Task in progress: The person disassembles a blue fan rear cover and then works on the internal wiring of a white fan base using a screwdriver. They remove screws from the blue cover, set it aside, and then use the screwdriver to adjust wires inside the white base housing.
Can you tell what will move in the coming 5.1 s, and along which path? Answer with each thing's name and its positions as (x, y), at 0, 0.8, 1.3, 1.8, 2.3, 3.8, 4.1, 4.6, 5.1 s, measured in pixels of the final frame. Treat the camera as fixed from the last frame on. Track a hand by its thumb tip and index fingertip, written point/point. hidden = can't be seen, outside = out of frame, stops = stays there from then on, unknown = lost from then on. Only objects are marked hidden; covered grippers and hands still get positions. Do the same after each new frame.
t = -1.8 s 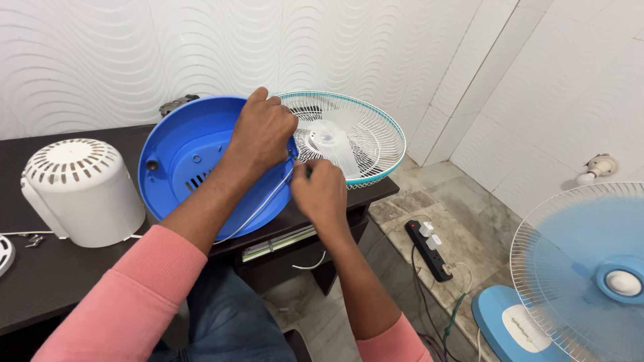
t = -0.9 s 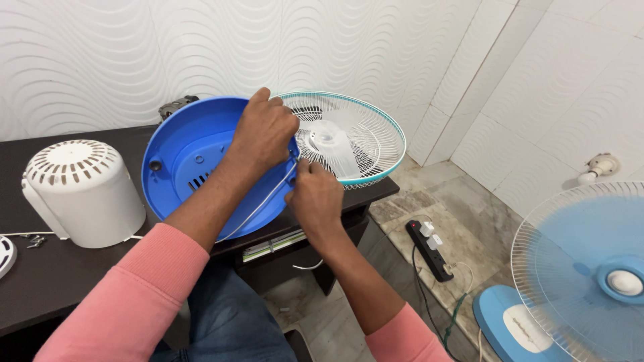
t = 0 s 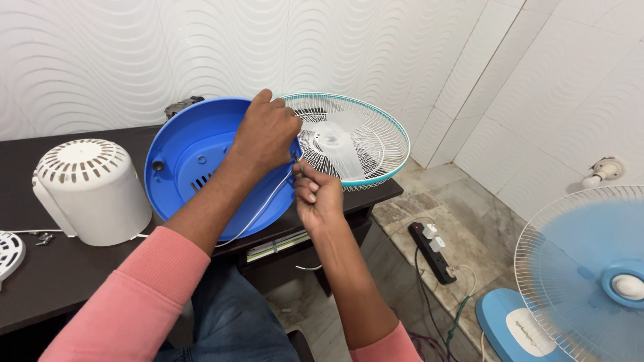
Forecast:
blue plastic fan base cover: (218, 167) (217, 168) (233, 164) (232, 163) (232, 163) (241, 159) stops
green-handled screwdriver: (301, 166) (307, 170) (311, 172) (313, 169) (311, 188) (319, 173) (315, 165) stops
left hand: (284, 140)/(285, 137) (284, 145)/(286, 144) (296, 178)/(291, 174) (306, 165)/(303, 176) (306, 163)/(301, 172) (216, 165)/(206, 160) (214, 166)/(205, 161) stops
right hand: (304, 163)/(299, 160) (298, 181)/(296, 181) (320, 167)/(317, 166) (313, 168)/(312, 163) (312, 178)/(304, 189) (321, 166)/(304, 174) (307, 165)/(307, 167) (312, 159)/(308, 171) (308, 170)/(307, 171)

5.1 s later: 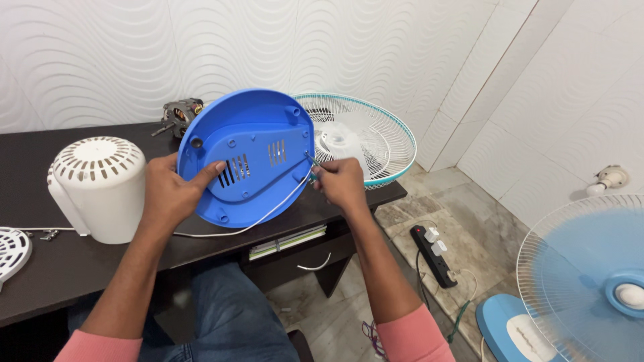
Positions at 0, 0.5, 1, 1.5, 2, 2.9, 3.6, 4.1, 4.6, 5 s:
left hand: (221, 165)/(213, 161) (218, 167)/(209, 162) (217, 168)/(210, 163) (216, 169)/(212, 163) (214, 169)/(208, 164) (215, 171)/(209, 165) (214, 171)/(207, 166) (215, 187)/(208, 175) (217, 190)/(211, 180) (223, 196)/(215, 180)
right hand: (316, 170)/(315, 171) (327, 161)/(317, 160) (327, 162)/(318, 162) (311, 180)/(310, 162) (316, 159)/(316, 158) (315, 160)/(313, 165) (320, 163)/(308, 169) (314, 166)/(308, 164) (323, 162)/(312, 167) (322, 163)/(310, 173)

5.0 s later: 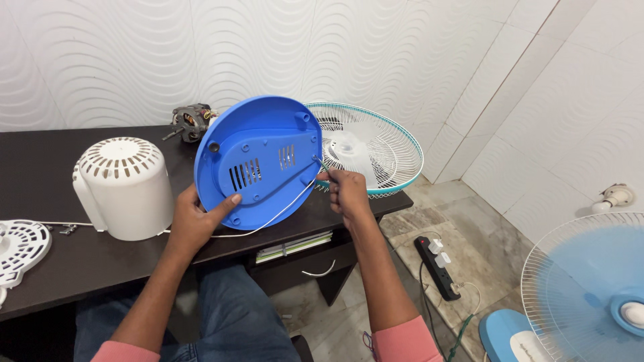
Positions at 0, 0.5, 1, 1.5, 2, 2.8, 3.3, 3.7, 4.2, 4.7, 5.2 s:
green-handled screwdriver: (328, 174) (327, 173) (326, 173) (326, 174) (327, 169) (335, 177) (328, 171) (321, 167) (323, 170) (326, 170) (318, 166)
right hand: (332, 170)/(320, 179) (333, 171)/(320, 181) (332, 172)/(320, 182) (333, 172)/(317, 179) (330, 173)/(328, 172) (338, 172)/(332, 170) (333, 170)/(321, 177) (324, 172)/(325, 175) (329, 165)/(322, 184) (328, 165)/(326, 176) (318, 175)/(321, 170)

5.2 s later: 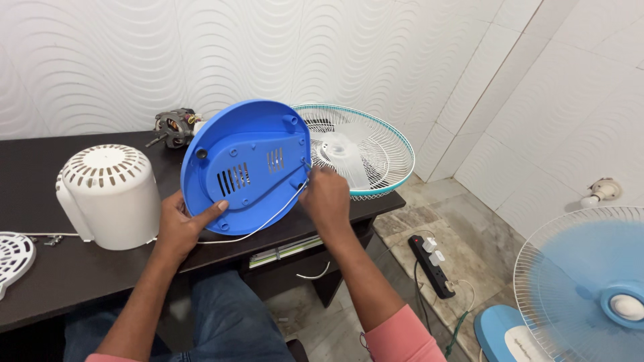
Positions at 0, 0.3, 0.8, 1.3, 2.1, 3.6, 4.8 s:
blue plastic fan base cover: (247, 167) (246, 169) (246, 169) (246, 167) (246, 168) (231, 164) (224, 166)
green-handled screwdriver: (309, 169) (318, 179) (315, 176) (305, 165) (312, 173) (311, 198) (306, 174)
left hand: (224, 206)/(219, 192) (224, 207)/(218, 190) (223, 206)/(217, 191) (223, 207)/(216, 190) (223, 207)/(217, 190) (200, 184)/(156, 161) (167, 182)/(150, 167)
right hand: (310, 179)/(313, 173) (311, 171)/(314, 171) (317, 171)/(303, 181) (307, 183)/(311, 182) (318, 170)/(312, 170) (305, 188)/(306, 202) (305, 170)/(303, 176)

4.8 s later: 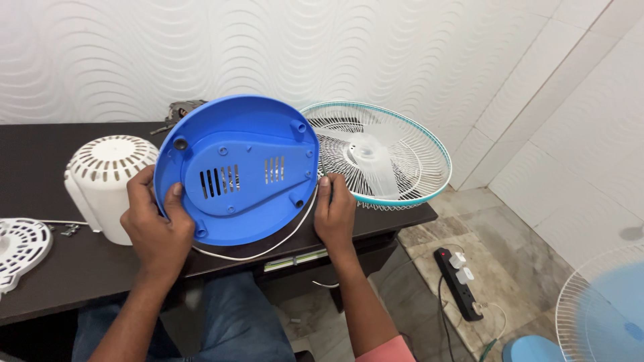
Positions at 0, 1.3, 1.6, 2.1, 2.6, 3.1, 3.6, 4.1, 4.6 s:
blue plastic fan base cover: (238, 170) (226, 163) (222, 166) stops
green-handled screwdriver: (326, 182) (334, 198) (330, 198) (329, 197) (327, 188) (318, 186) (327, 185) (322, 187) (318, 186)
left hand: (175, 185)/(157, 168) (299, 168)/(302, 157) (289, 178)/(299, 156) (291, 175)/(298, 157) (291, 175)/(299, 157) (292, 173)/(298, 163) (292, 176)/(299, 164) stops
right hand: (325, 178)/(322, 184) (325, 191)/(327, 182) (321, 193)/(325, 185) (321, 192)/(322, 190) (321, 184)/(316, 191) (313, 191)/(306, 194) (321, 180)/(320, 203) (319, 186)/(315, 206) (311, 188)/(312, 193)

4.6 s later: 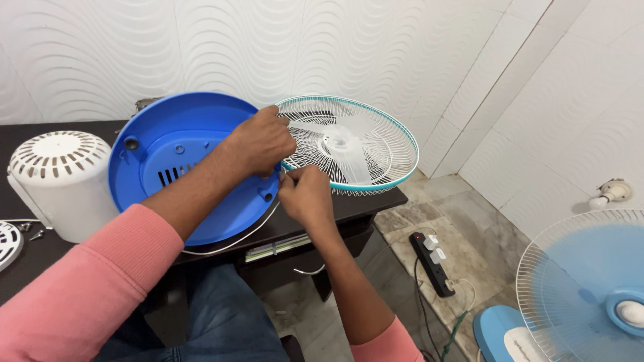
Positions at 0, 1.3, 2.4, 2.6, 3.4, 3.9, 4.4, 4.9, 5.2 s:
green-handled screwdriver: (289, 176) (290, 192) (287, 186) (287, 185) (288, 190) (287, 181) (290, 179) (283, 178) (281, 176)
right hand: (282, 178)/(283, 183) (288, 184)/(277, 178) (289, 182)/(274, 190) (289, 181)/(275, 190) (291, 186)/(275, 193) (281, 181)/(274, 190) (284, 176)/(289, 196) (277, 184)/(280, 191) (278, 187)/(282, 191)

